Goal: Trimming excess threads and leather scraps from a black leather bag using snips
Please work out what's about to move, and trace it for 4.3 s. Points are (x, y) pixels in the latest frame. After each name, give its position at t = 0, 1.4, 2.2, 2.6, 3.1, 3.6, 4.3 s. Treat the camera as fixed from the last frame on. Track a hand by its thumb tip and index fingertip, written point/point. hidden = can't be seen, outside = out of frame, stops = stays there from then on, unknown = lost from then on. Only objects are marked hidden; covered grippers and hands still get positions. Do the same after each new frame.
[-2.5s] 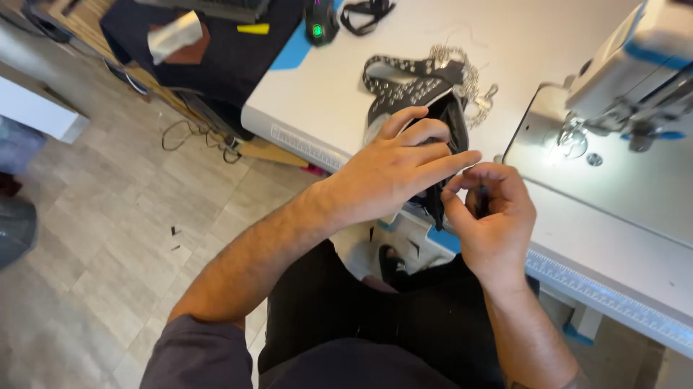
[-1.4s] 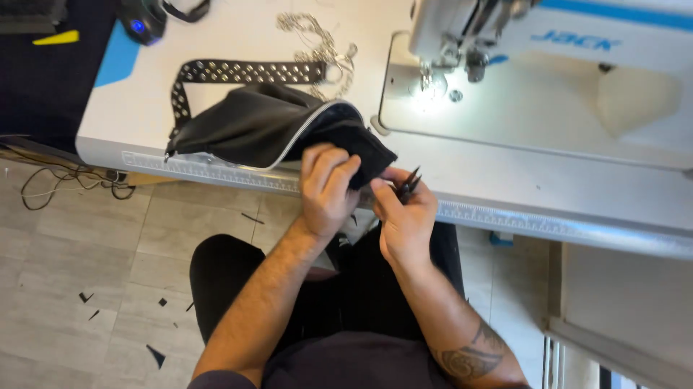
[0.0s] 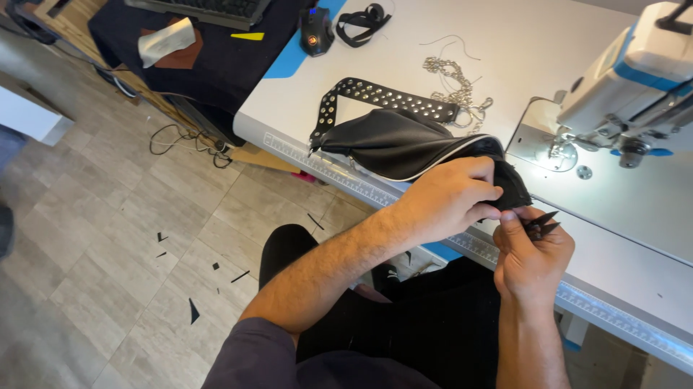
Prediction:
left hand: (500, 213)/(493, 199) (503, 208)/(509, 199) (502, 196)/(507, 202) (506, 192)/(511, 201) (507, 197)/(510, 203) (494, 208)/(490, 208) (506, 213)/(485, 209)
right hand: (507, 211)/(514, 214) (504, 211)/(514, 212) (502, 215)/(510, 215) (511, 210)/(525, 217) (513, 205)/(525, 211) (514, 206)/(518, 199) (507, 205)/(512, 207)

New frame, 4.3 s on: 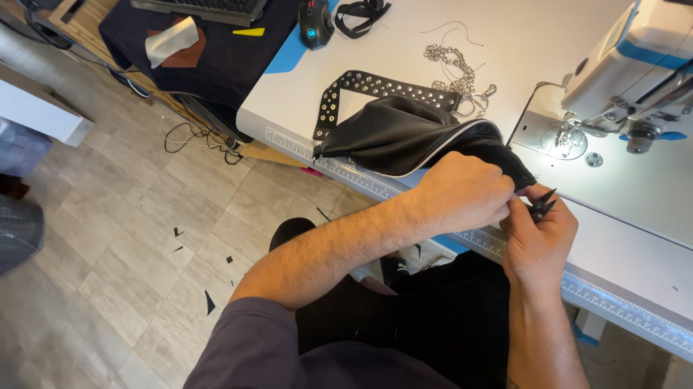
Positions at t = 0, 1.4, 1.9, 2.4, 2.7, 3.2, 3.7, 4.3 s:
black leather bag with studded strap: (414, 136) (424, 141) (443, 139) (428, 143) (425, 147) (422, 155) (425, 161) (422, 165)
black thread snips: (540, 206) (557, 216) (551, 227) (548, 221) (544, 219) (547, 217) stops
left hand: (510, 203)/(488, 198) (496, 184)/(523, 169) (511, 174)/(523, 167) (506, 178)/(521, 169) (504, 182)/(520, 169) (509, 187)/(524, 172) (509, 188)/(525, 172) (513, 194)/(527, 175)
right hand: (512, 194)/(516, 196) (516, 204)/(512, 206) (539, 222)/(547, 214) (541, 216)/(547, 218) (538, 215)/(543, 218) (542, 212)/(555, 216) (545, 214)/(555, 218) (540, 208)/(555, 212)

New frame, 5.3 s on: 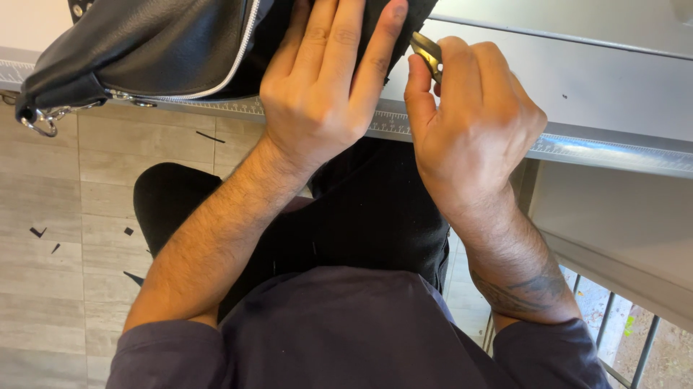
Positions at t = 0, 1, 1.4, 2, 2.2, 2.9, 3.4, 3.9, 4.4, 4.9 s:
black leather bag with studded strap: (206, 49) (207, 48) (211, 49) (212, 53) (221, 34) (220, 31) (216, 32) stops
black thread snips: (428, 53) (427, 46) (431, 53) (432, 49) (471, 53) (446, 56) (453, 59) (449, 65) (455, 56) (455, 58)
left hand: (383, 51)/(397, 2) (379, 41)/(390, 1) (372, 41)/(388, 2) (372, 42)/(389, 1) (343, 48)/outside (405, 72)/(374, 18) (394, 63)/(382, 18) (387, 51)/(377, 18) (390, 41)/(387, 48) (389, 34)/(393, 39)
right hand: (422, 50)/(440, 50) (421, 39)/(440, 60) (425, 47)/(444, 51) (426, 39)/(444, 67) (459, 46)/(456, 49) (388, 65)/(413, 50) (391, 65)/(420, 50) (389, 67)/(417, 62) (393, 58)/(422, 58) (395, 54)/(420, 54)

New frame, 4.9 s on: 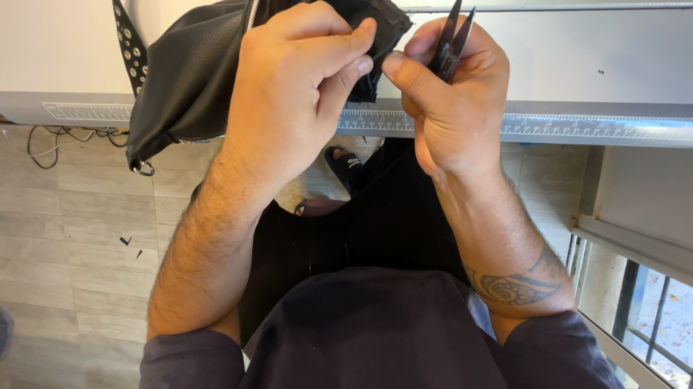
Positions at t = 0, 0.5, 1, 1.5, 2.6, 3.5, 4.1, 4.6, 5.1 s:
black leather bag with studded strap: (219, 67) (218, 68) (232, 68) (226, 69) (223, 65) (225, 61) (233, 64) (236, 70) (239, 70)
black thread snips: (449, 52) (449, 49) (448, 66) (437, 49) (417, 59) (425, 52) (413, 77) (402, 76) (403, 73)
left hand: (370, 41)/(376, 45) (375, 55)/(373, 42) (370, 38)/(361, 65) (373, 47)/(363, 49) (342, 78)/(324, 104) (350, 74)/(330, 99) (356, 69)/(336, 90) (357, 76)/(338, 94) (369, 76)/(349, 95)
right hand: (388, 56)/(412, 54) (386, 59)/(413, 55) (387, 68)/(414, 67) (398, 44)/(408, 64) (378, 61)/(402, 85) (383, 69)/(391, 71) (407, 82)/(426, 64) (399, 74)/(423, 59) (397, 75)/(429, 89)

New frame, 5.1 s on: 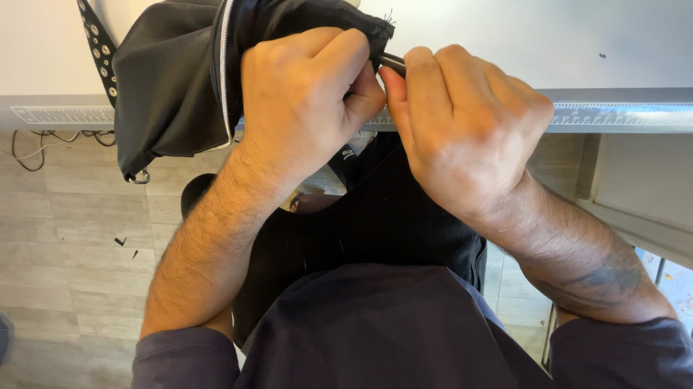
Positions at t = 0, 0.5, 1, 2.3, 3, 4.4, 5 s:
black leather bag with studded strap: (213, 67) (212, 66) (215, 72) (207, 61) (187, 52) (202, 60) (221, 56)
black thread snips: (393, 64) (399, 66) (389, 62) (462, 29) (449, 57) (443, 52) (406, 105)
left hand: (357, 68)/(336, 90) (346, 62)/(327, 88) (369, 70)/(343, 87) (344, 69)/(326, 96) (337, 84)/(310, 98) (342, 81)/(303, 109) (343, 76)/(322, 100)
right hand: (386, 67)/(422, 80) (391, 65)/(423, 60) (385, 71)/(416, 40) (376, 62)/(430, 40) (362, 74)/(422, 67) (357, 86)/(403, 63) (403, 107)/(419, 95)

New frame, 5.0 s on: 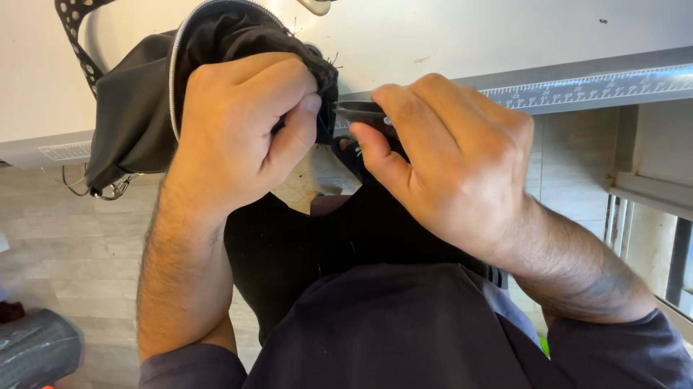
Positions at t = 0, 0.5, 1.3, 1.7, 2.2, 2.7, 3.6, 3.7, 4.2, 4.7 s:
black leather bag with studded strap: (173, 92) (181, 102) (206, 102) (195, 104) (197, 102) (203, 100) (184, 101) (186, 101) (205, 104) (215, 86)
black thread snips: (366, 115) (373, 101) (376, 85) (395, 95) (374, 86) (372, 79) (370, 87) (370, 86) (367, 74) (392, 63)
left hand: (302, 92)/(284, 119) (324, 86)/(302, 118) (359, 81)/(335, 99) (337, 82)/(322, 99) (342, 75)/(320, 94) (358, 78)/(334, 88) (330, 69)/(307, 91) (331, 70)/(312, 91) (359, 68)/(331, 78) (378, 73)/(360, 61)
right hand: (359, 118)/(381, 101) (374, 89)/(401, 92) (366, 80)/(410, 111) (387, 88)/(425, 96) (372, 82)/(401, 80) (424, 64)/(414, 116) (366, 83)/(399, 85) (365, 81)/(397, 76) (411, 48)/(404, 100) (402, 52)/(432, 98)

